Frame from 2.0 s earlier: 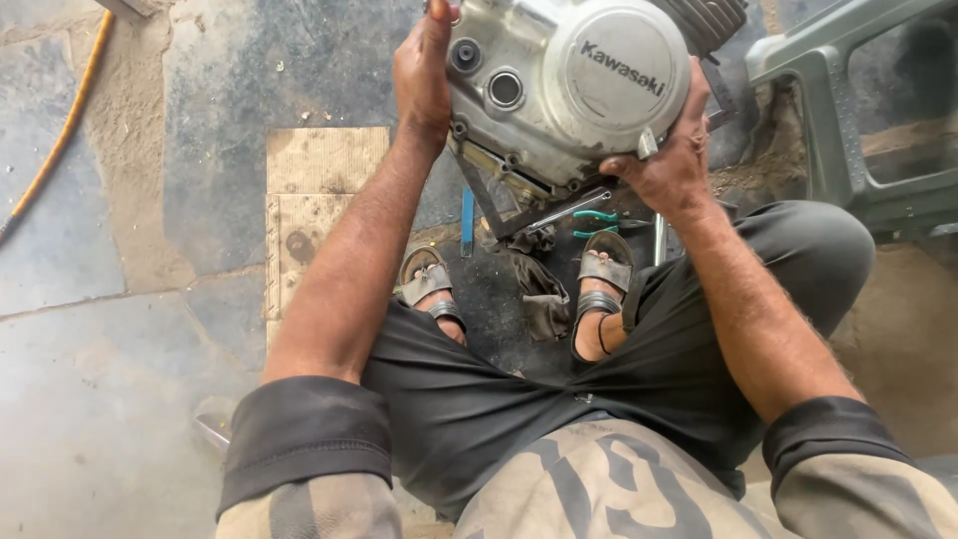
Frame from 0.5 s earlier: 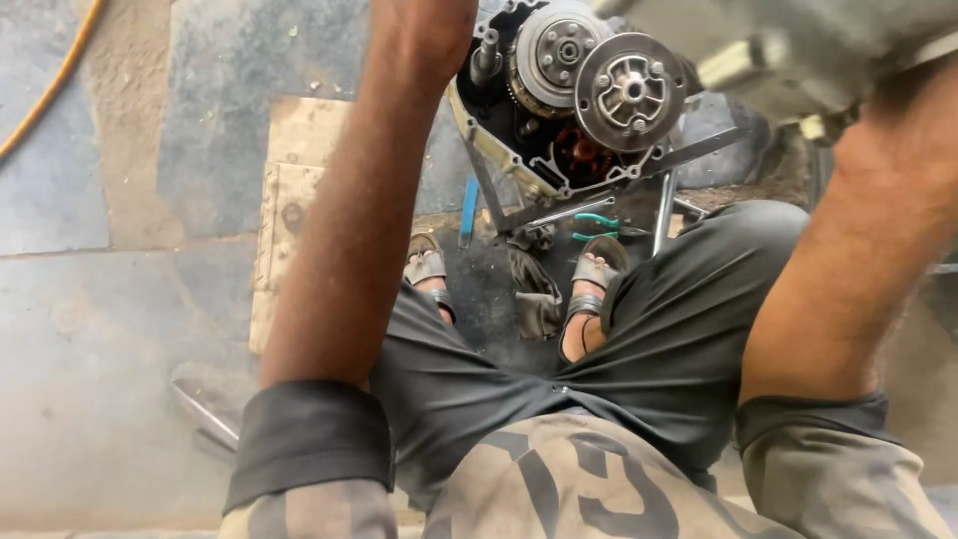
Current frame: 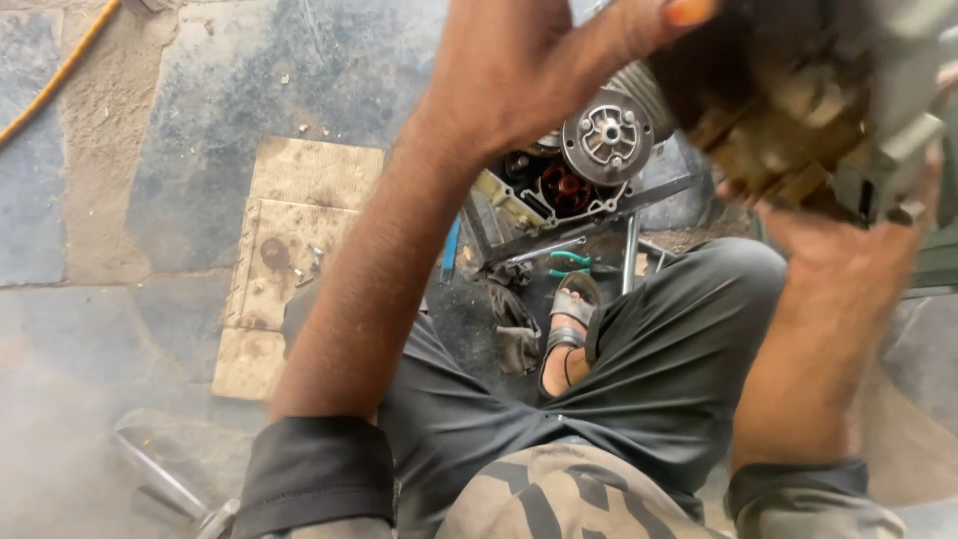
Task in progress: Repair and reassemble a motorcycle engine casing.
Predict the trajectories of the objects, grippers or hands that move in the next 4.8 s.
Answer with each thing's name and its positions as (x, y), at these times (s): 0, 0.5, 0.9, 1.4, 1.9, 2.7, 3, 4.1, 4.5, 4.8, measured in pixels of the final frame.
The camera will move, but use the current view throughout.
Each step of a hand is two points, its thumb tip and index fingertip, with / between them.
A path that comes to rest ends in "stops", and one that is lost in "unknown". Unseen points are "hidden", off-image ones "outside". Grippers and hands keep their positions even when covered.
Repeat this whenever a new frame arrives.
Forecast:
silver Kawasaki clutch cover: (801, 105) (733, 148) (650, 251) (670, 284) (685, 273) (682, 275) (687, 271) (686, 274) (696, 270) (689, 268)
small metal clutch push pin: hidden (666, 100) (666, 100) (666, 100) (635, 261) (628, 266) (622, 268) (605, 276) (591, 275) (589, 273)
right hand: (942, 124)/(848, 128) (773, 232)/(711, 228) (732, 297)/(666, 285) (748, 317)/(761, 301) (633, 287)/(646, 270) (629, 287)/(641, 277) (628, 282)/(644, 279) (619, 293)/(639, 282) (632, 282)/(633, 277) (629, 278)/(633, 279)

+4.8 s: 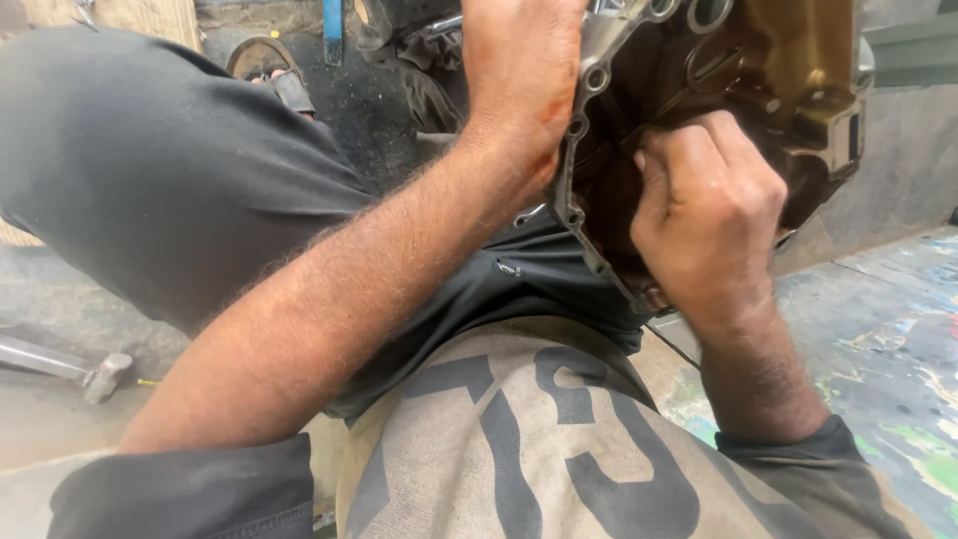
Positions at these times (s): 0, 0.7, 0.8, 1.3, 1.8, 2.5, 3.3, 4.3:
silver Kawasaki clutch cover: (711, 127) (713, 150) (711, 151) (695, 173) (717, 183) (704, 188) (717, 172) (720, 188)
small metal clutch push pin: (641, 144) (746, 220) (739, 210) (739, 214) (709, 208) (644, 216) (635, 219) (649, 217)
left hand: outside (609, 6)/outside (605, 10)/outside (599, 41)/outside (582, 47)/(573, 27) (616, 75)/(625, 99) (604, 59)/(605, 92) (583, 54)/(608, 79)
right hand: (650, 144)/(657, 147) (742, 226)/(760, 233) (723, 218)/(740, 223) (712, 226)/(731, 225) (697, 214)/(711, 213) (663, 217)/(664, 216) (649, 209)/(654, 208) (639, 208)/(662, 204)

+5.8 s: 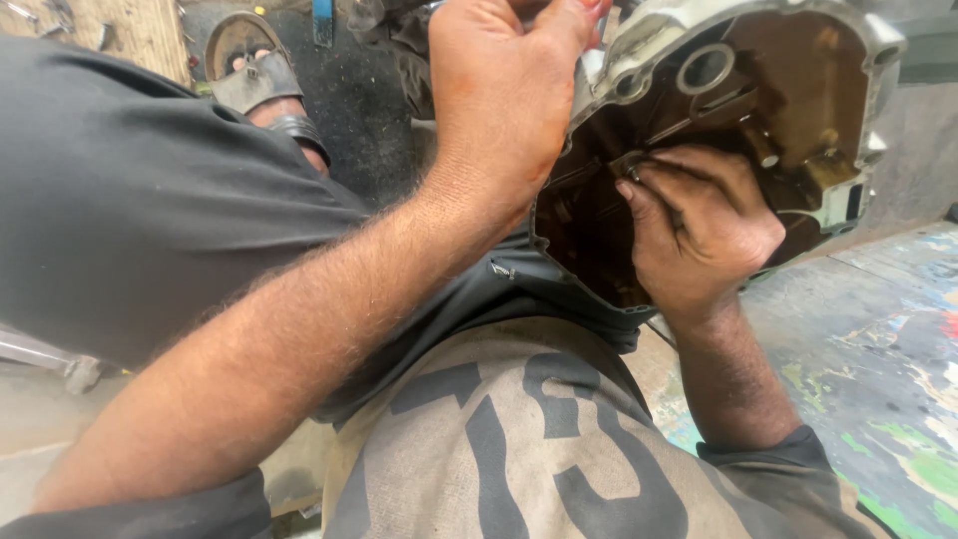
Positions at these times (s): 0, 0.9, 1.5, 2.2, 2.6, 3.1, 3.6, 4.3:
silver Kawasaki clutch cover: (711, 147) (700, 139) (694, 149) (698, 128) (658, 153) (714, 132) (723, 130) (705, 126)
small metal clutch push pin: (632, 174) (623, 163) (630, 141) (630, 141) (630, 141) (671, 124) (667, 144) (658, 139)
left hand: outside/(609, 17) outside outside (640, 2)/(603, 3) outside outside outside/(598, 26) (553, 14)/(565, 32)
right hand: (620, 175)/(647, 175) (634, 166)/(648, 172) (709, 168)/(748, 141) (650, 138)/(655, 148) (724, 78)/(706, 41) (650, 140)/(664, 102) (643, 141)/(657, 126) (669, 132)/(663, 119)

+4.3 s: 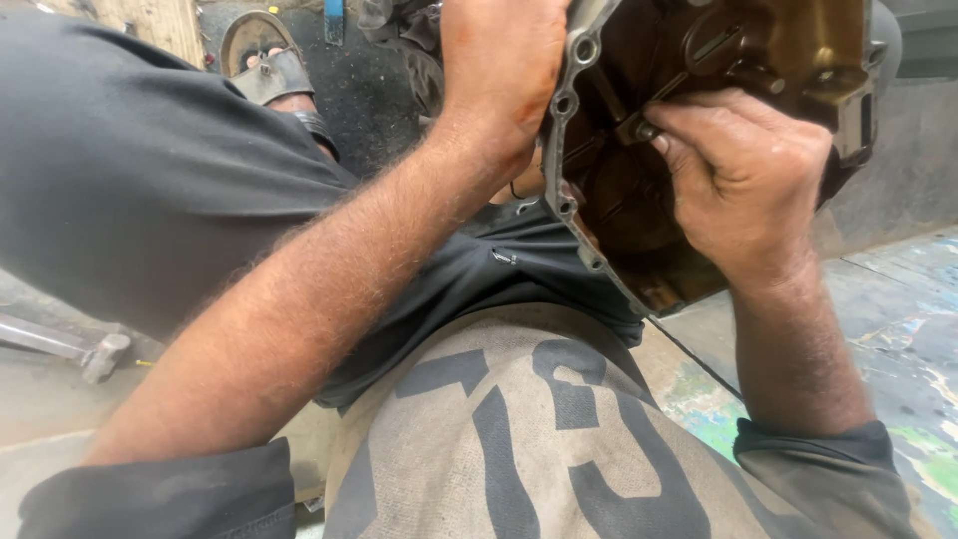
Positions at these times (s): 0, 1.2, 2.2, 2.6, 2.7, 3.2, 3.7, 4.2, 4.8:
silver Kawasaki clutch cover: (707, 120) (701, 115) (671, 133) (644, 142) (655, 134) (686, 110) (666, 102) (668, 98) (667, 90)
small metal clutch push pin: (645, 132) (644, 125) (703, 237) (669, 219) (649, 174) (626, 142) (607, 144) (609, 147) (603, 152)
left hand: (549, 10)/(562, 28) outside/(596, 4) outside (538, 17)/(554, 17) (541, 3)/(562, 12) outside outside outside outside
right hand: (663, 125)/(655, 112) (654, 117)/(667, 127) (676, 247)/(699, 222) (648, 213)/(685, 219) (647, 188)/(673, 186) (635, 143)/(640, 134) (607, 158)/(628, 133) (611, 154)/(628, 140) (591, 160)/(624, 148)

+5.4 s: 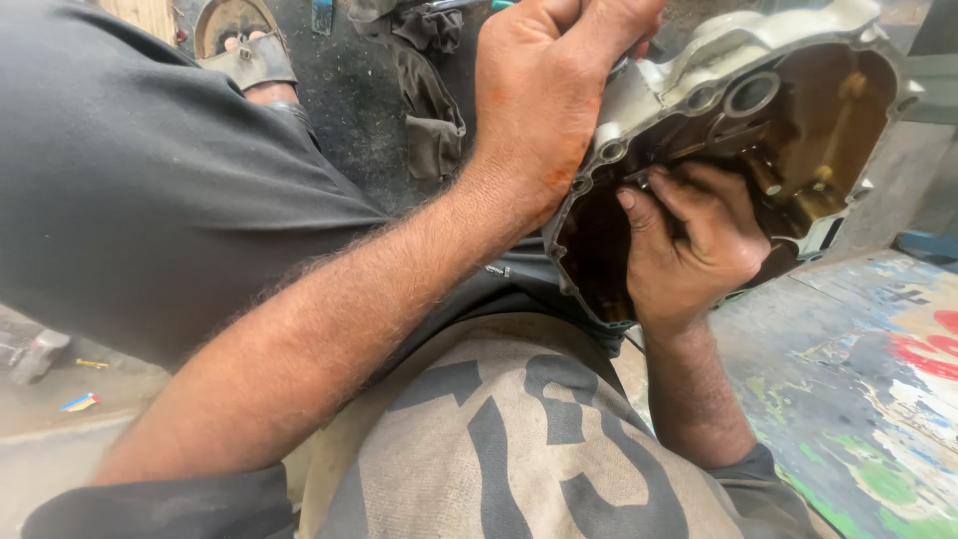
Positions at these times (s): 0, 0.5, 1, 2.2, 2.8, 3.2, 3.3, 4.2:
silver Kawasaki clutch cover: (726, 157) (722, 159) (726, 161) (721, 183) (710, 169) (645, 191) (649, 196) (661, 197)
small metal clutch push pin: (641, 183) (641, 179) (655, 175) (663, 182) (641, 173) (641, 173) (641, 173) hidden
left hand: outside/(646, 46) outside/(604, 51) (651, 5)/outside (609, 15)/(601, 3) (655, 34)/outside (575, 75)/(572, 92) (579, 77)/(574, 94) (601, 183)/(540, 47)
right hand: (618, 183)/(653, 181) (621, 184)/(656, 176) (622, 197)/(675, 154) (669, 177)/(677, 168) (691, 175)/(673, 167) unknown

